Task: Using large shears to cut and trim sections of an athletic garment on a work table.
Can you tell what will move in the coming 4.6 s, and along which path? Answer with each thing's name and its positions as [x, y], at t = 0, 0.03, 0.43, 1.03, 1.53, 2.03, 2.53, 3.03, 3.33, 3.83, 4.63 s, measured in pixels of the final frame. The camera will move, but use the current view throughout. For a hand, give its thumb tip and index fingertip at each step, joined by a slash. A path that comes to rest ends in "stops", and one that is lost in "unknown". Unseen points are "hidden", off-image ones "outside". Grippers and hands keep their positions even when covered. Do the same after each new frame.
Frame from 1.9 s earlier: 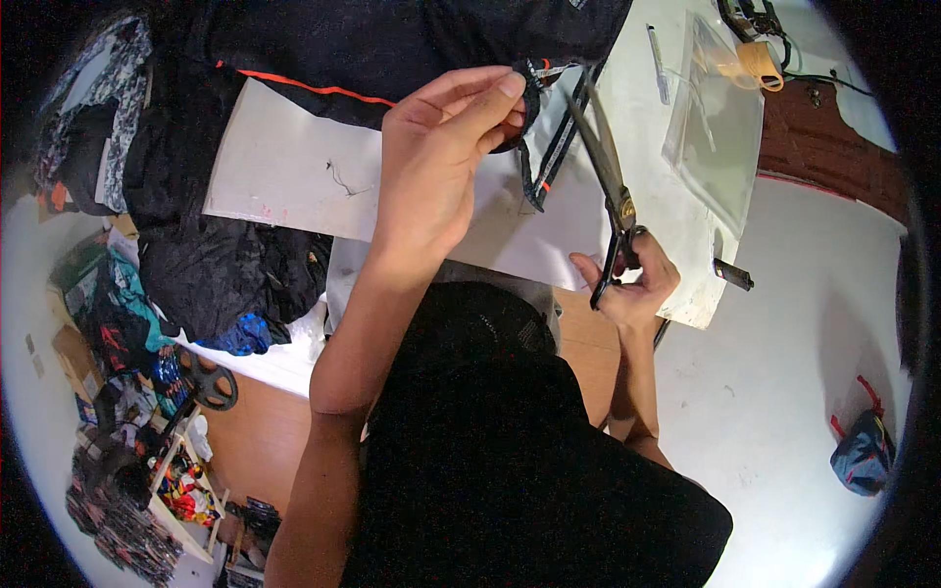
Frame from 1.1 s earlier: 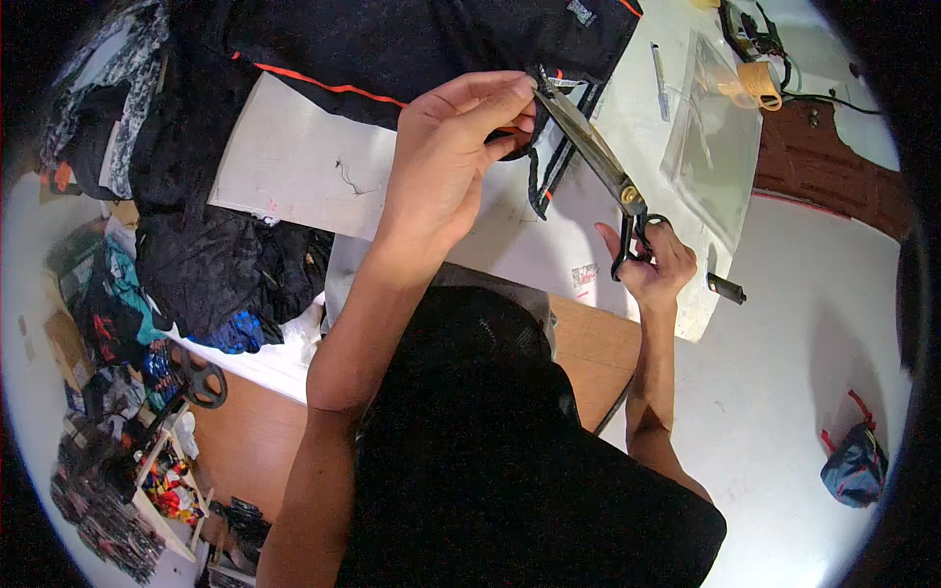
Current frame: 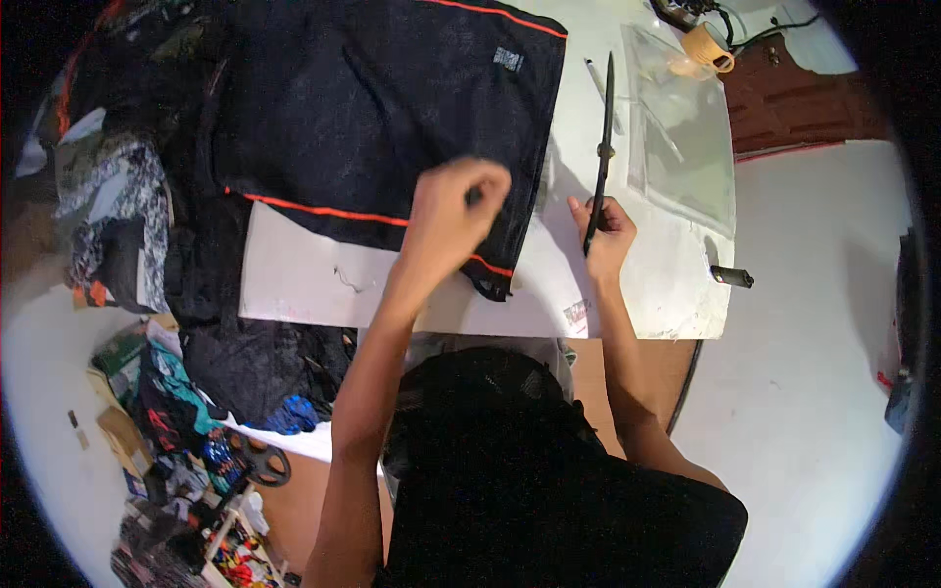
large black-handled shears: [606, 151] [605, 149] [589, 141] [592, 138] [582, 135] [580, 136] [570, 145] [539, 248] [512, 280] [502, 282] [504, 267]
black athletic garment with orange stripes: [385, 118] [385, 118] [385, 118] [385, 118] [383, 125] [383, 125] [366, 126] [364, 137] [358, 143] [358, 152] [358, 155]
left hand: [503, 189]/[503, 180] [502, 159]/[502, 149] [498, 76]/[493, 70] [471, 270]/[466, 253] [455, 245]/[458, 229] [489, 281]/[494, 264] [436, 219]/[433, 203] [398, 209]/[401, 202] [381, 209]/[389, 199] [382, 216]/[391, 202] [374, 218]/[382, 210]
right hand: [572, 201]/[586, 220] [571, 199]/[585, 217] [557, 193]/[571, 211] [559, 186]/[571, 206] [556, 188]/[567, 205] [555, 189]/[567, 205] [548, 206]/[566, 221] [552, 316]/[565, 311] [546, 349]/[556, 338] [548, 343]/[549, 338] [535, 324]/[549, 331]

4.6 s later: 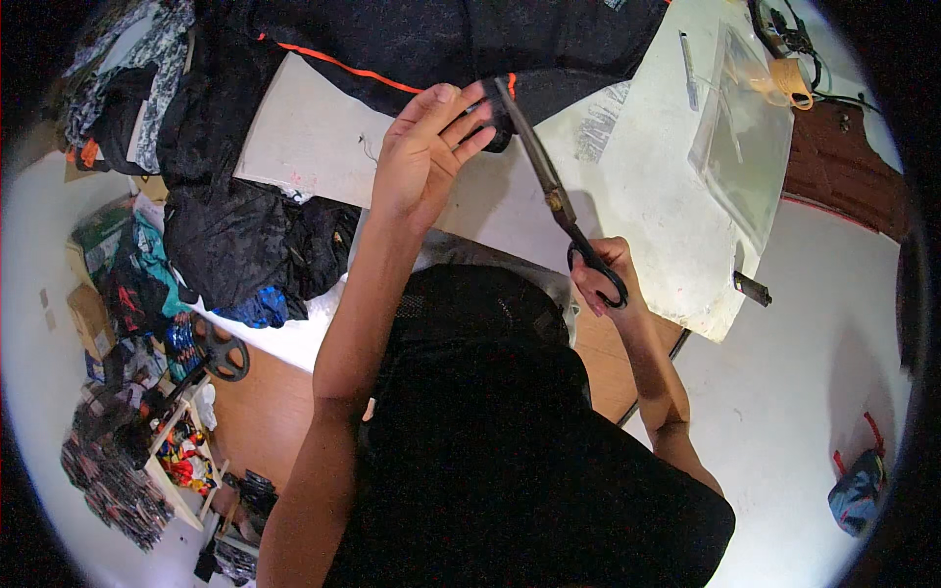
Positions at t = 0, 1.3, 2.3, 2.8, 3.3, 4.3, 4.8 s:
large black-handled shears: [556, 198] [607, 141] [640, 101] [664, 106] [632, 200] [638, 214] [663, 201]
left hand: [442, 96]/[454, 91] [520, 152]/[536, 137] [558, 185]/[563, 135] [549, 181]/[551, 128] [542, 158]/[538, 97] [564, 130]/[555, 67] [571, 126]/[553, 58]
right hand: [571, 267]/[582, 280] [601, 211]/[597, 237] [566, 182]/[590, 170] [589, 171]/[612, 177] [595, 267]/[634, 256] [610, 273]/[652, 279] [624, 261]/[652, 278]

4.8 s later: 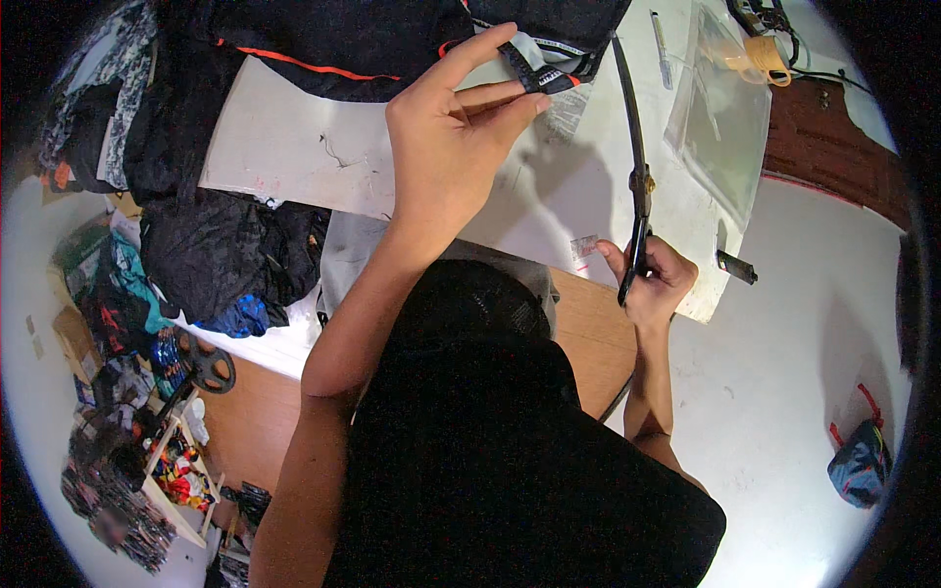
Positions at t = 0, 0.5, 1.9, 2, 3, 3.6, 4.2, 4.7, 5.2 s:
large black-handled shears: [641, 181] [632, 141] [633, 135] [628, 134] [601, 171] [586, 168] [597, 162] stops
black athletic garment with orange stripes: [397, 26] [418, 5] outside outside outside outside outside stops
left hand: [539, 106]/[516, 36] [458, 181]/[452, 137] [507, 84]/[516, 68] [511, 82]/[516, 66] [535, 68]/[531, 64] [545, 55]/[546, 62] stops
right hand: [604, 245]/[634, 261] [593, 217]/[614, 222] [599, 194]/[599, 202] [596, 192]/[597, 199] [601, 240]/[600, 253] [591, 230]/[593, 249] [597, 223]/[611, 242] stops

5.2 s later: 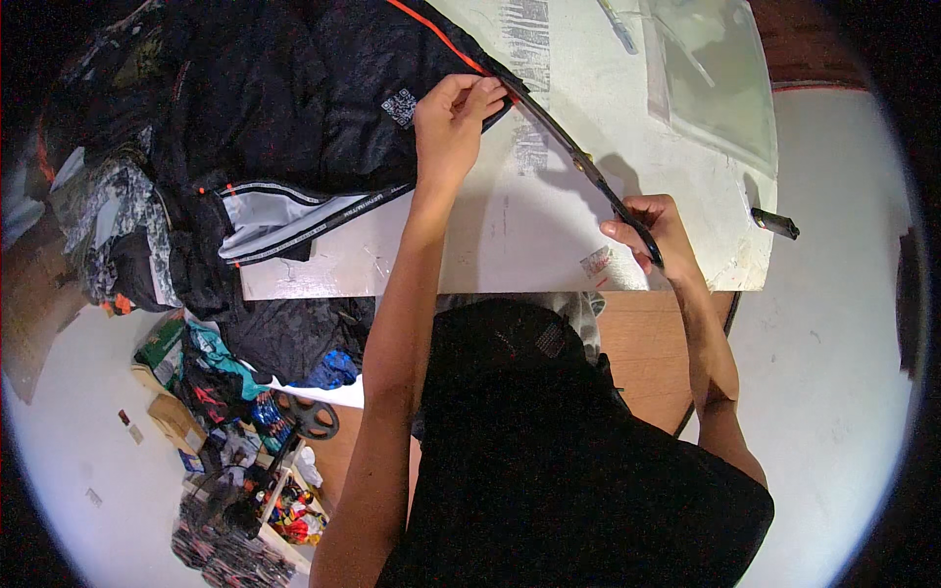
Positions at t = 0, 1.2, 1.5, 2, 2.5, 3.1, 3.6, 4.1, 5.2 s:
large black-handled shears: [582, 160] [597, 106] [593, 107] [546, 64] [571, 21] outside outside outside outside
black athletic garment with orange stripes: [318, 85] [317, 78] [308, 81] [295, 78] [283, 82] [286, 85] [279, 86] [277, 86] [273, 79]
left hand: [486, 81]/[496, 84] [501, 93]/[494, 83] [466, 80]/[450, 63] [454, 70]/[439, 52] [443, 65]/[430, 43] [458, 66]/[441, 47] [454, 66]/[436, 48] [450, 68]/[434, 54] [449, 65]/[456, 53]
right hand: [600, 227]/[626, 242] [598, 168]/[616, 193] [595, 172]/[613, 194] [551, 136]/[575, 161] [531, 120]/[555, 115] [485, 44]/[516, 41] [479, 51]/[517, 42] [499, 38]/[536, 36] [489, 59]/[522, 57]

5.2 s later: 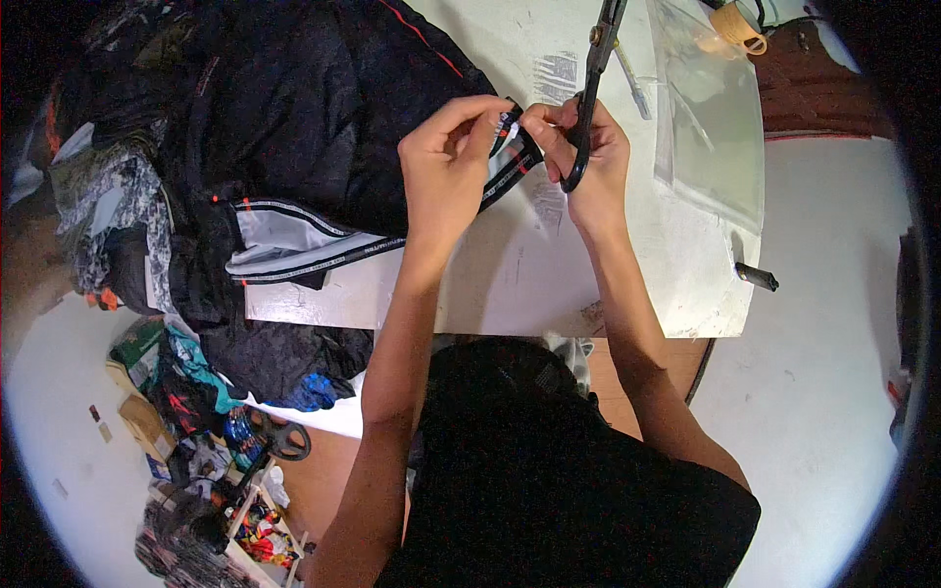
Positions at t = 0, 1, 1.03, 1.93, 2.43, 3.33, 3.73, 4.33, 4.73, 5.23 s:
large black-handled shears: [601, 38] [577, 203] [583, 203] [623, 179] [555, 213] [554, 213] [597, 115] [563, 188] [541, 237] [534, 226]
black athletic garment with orange stripes: [321, 100] [328, 111] [328, 111] [357, 103] [333, 101] [318, 112] [319, 106] [302, 112] stops
left hand: [492, 119]/[500, 108] [465, 123]/[468, 113] [463, 129]/[467, 119] [532, 137]/[529, 131] [472, 103]/[482, 98] [474, 110]/[479, 101] [460, 116]/[469, 103] [427, 109]/[432, 89] stops
right hand: [531, 120]/[559, 121] [595, 294]/[581, 281] [599, 299]/[585, 286] [617, 264]/[613, 261] [583, 301]/[569, 293] [613, 294]/[577, 298] [553, 207]/[567, 215] [626, 278]/[571, 280] [630, 301]/[565, 317] [601, 293]/[569, 310]

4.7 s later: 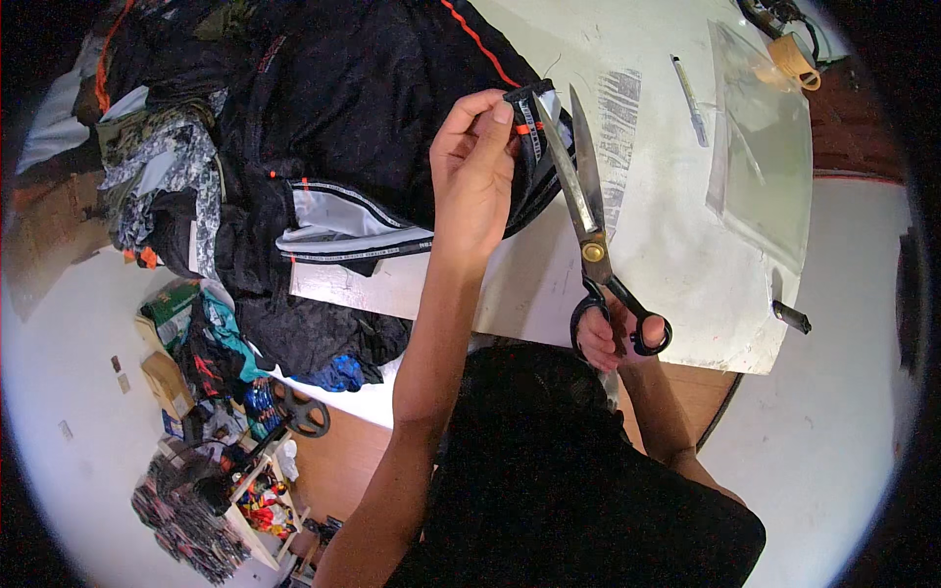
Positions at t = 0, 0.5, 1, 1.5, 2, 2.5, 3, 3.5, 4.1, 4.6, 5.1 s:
large black-handled shears: [593, 251] [587, 240] [612, 212] [653, 52] [665, 176] [665, 174] [681, 174] [693, 178] [725, 133] [609, 38] [662, 52]
black athletic garment with orange stripes: [368, 96] [370, 95] [367, 96] [365, 90] [337, 99] [337, 100] [339, 102] [345, 106] [351, 102] [375, 91] [368, 89]
left hand: [496, 109]/[506, 97] [500, 115]/[510, 100] [496, 117]/[501, 99] [513, 120]/[503, 106] [496, 107]/[481, 81] [493, 112]/[479, 87] [509, 114]/[484, 90] [521, 116]/[495, 91] [499, 112]/[481, 87] [496, 128]/[485, 112] [475, 131]/[467, 110]
right hand: [669, 324]/[605, 332] [644, 313]/[611, 326] [638, 302]/[624, 314] [590, 161]/[619, 160] [647, 216]/[690, 216] [691, 231]/[702, 203] [710, 235]/[719, 207] [716, 225]/[733, 205] [694, 193]/[720, 212] [549, 157]/[581, 147] [590, 144]/[622, 147]

